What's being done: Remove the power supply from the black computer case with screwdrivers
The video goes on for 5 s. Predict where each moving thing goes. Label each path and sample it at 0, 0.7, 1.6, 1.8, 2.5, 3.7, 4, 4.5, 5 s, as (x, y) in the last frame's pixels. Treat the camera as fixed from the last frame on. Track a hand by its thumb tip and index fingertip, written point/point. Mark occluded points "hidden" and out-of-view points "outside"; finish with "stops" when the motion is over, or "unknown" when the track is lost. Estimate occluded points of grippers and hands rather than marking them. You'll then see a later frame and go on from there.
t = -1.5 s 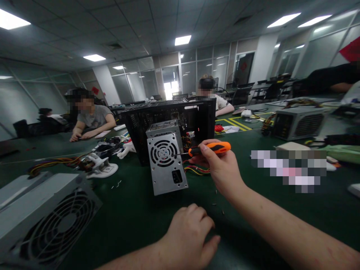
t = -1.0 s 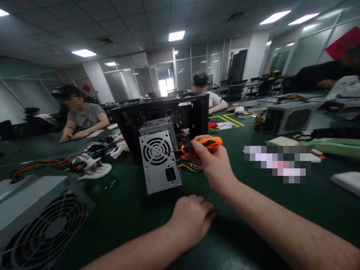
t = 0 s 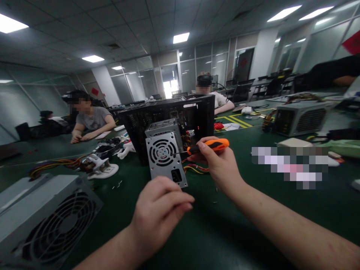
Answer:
orange and black screwdriver: hidden (216, 144) (219, 144) (221, 145) (223, 146) (220, 145) (218, 146) (217, 146) (213, 146)
left hand: (187, 196)/(192, 197) (172, 159)/(172, 162) (176, 160)/(178, 161) (177, 160)/(177, 161) (179, 159)/(177, 161) (180, 173)/(179, 162) (179, 173)/(179, 162) stops

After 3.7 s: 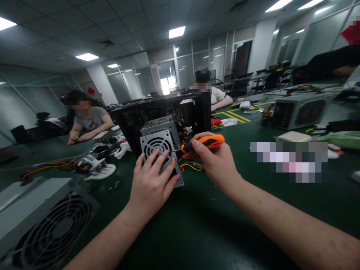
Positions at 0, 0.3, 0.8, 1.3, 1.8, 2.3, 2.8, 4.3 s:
orange and black screwdriver: hidden hidden hidden hidden hidden (263, 183) (288, 197) (288, 197)
right hand: (188, 138)/(192, 142) (188, 138)/(192, 142) (187, 138)/(192, 141) (184, 138)/(190, 142) (268, 93)/(269, 94) (263, 190)/(261, 188) (231, 181)/(233, 173) (199, 153)/(202, 156)

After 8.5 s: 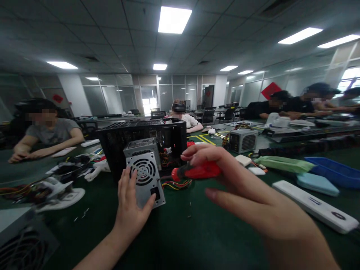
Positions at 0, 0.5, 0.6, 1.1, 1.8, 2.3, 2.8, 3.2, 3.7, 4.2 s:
large red and black screwdriver: (192, 172) (188, 176) (186, 172) (185, 165) (190, 164) (190, 168) (196, 162) (186, 166) (190, 164) (188, 169)
left hand: (149, 191)/(134, 170) (141, 197)/(129, 174) stops
right hand: (203, 185)/(189, 165) (190, 193)/(186, 167) (184, 189)/(187, 162) (183, 170)/(188, 151) (174, 160)/(189, 146) (192, 182)/(200, 158) (180, 157)/(197, 144) (192, 175)/(189, 155) (183, 164)/(192, 145) (181, 182)/(180, 156)

